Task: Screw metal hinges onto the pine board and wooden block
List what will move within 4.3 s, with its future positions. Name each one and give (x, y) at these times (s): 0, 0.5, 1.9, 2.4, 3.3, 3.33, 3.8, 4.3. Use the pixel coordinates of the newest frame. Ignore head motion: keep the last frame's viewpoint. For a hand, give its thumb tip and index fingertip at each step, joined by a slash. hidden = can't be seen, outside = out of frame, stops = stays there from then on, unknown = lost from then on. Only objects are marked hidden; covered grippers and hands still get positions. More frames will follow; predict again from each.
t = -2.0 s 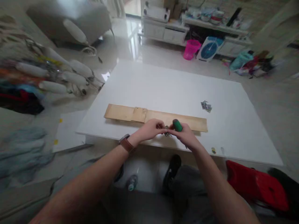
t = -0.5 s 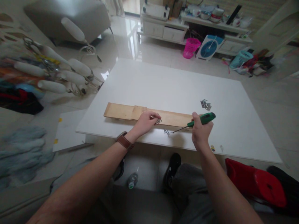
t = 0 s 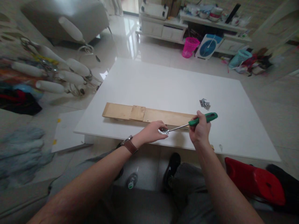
green-handled screwdriver: (195, 122) (195, 122) (190, 117) (193, 117) stops
small dark screw: hidden hidden (167, 131) (165, 129) (165, 129) (165, 129) (166, 129) (165, 125)
left hand: (167, 136)/(169, 132) (168, 133)/(168, 136) (165, 132)/(166, 135) (162, 131)/(165, 131) (150, 121)/(154, 118) (150, 121)/(154, 119) (151, 120)/(153, 114) (150, 121)/(153, 123)
right hand: (197, 110)/(198, 118) (197, 110)/(198, 118) (190, 108)/(191, 114) (198, 106)/(198, 114) (199, 109)/(198, 114) (199, 109)/(198, 114) (199, 107)/(197, 114) (200, 106)/(199, 114)

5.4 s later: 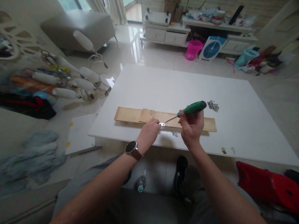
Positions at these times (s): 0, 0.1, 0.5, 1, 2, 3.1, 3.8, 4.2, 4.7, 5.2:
green-handled screwdriver: (186, 112) (185, 112) (184, 111) (182, 112) (174, 111) stops
right hand: (179, 112)/(187, 111) (178, 113)/(185, 112) (178, 111)/(184, 110) (175, 114)/(181, 113) (171, 116)/(175, 105) stops

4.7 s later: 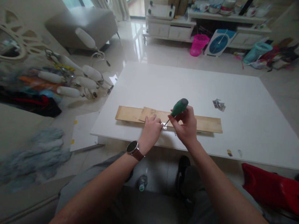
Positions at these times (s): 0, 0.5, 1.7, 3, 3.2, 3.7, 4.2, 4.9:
right hand: (169, 116)/(176, 108) (171, 117)/(177, 107) (171, 117)/(175, 109) (168, 116)/(174, 110) (168, 116)/(174, 109) (169, 117)/(173, 110) (170, 118)/(174, 108) (168, 116)/(174, 115)

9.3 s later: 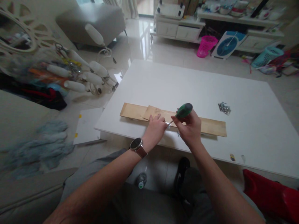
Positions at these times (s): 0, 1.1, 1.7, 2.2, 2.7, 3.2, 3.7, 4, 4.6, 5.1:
right hand: (172, 117)/(177, 113) (174, 116)/(181, 111) (174, 115)/(181, 112) (177, 116)/(181, 108) (174, 116)/(180, 109) (174, 116)/(179, 111) (176, 117)/(179, 110) (173, 116)/(178, 112) stops

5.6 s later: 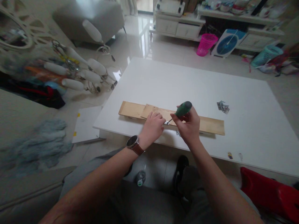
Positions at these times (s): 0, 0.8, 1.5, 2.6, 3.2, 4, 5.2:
green-handled screwdriver: (181, 111) (180, 110) (177, 108) (178, 109) (174, 107) (178, 111) (179, 110)
left hand: (162, 126)/(165, 125) (173, 118)/(176, 118) (172, 118)/(174, 119) (172, 119)/(174, 117) (172, 120)/(175, 113) stops

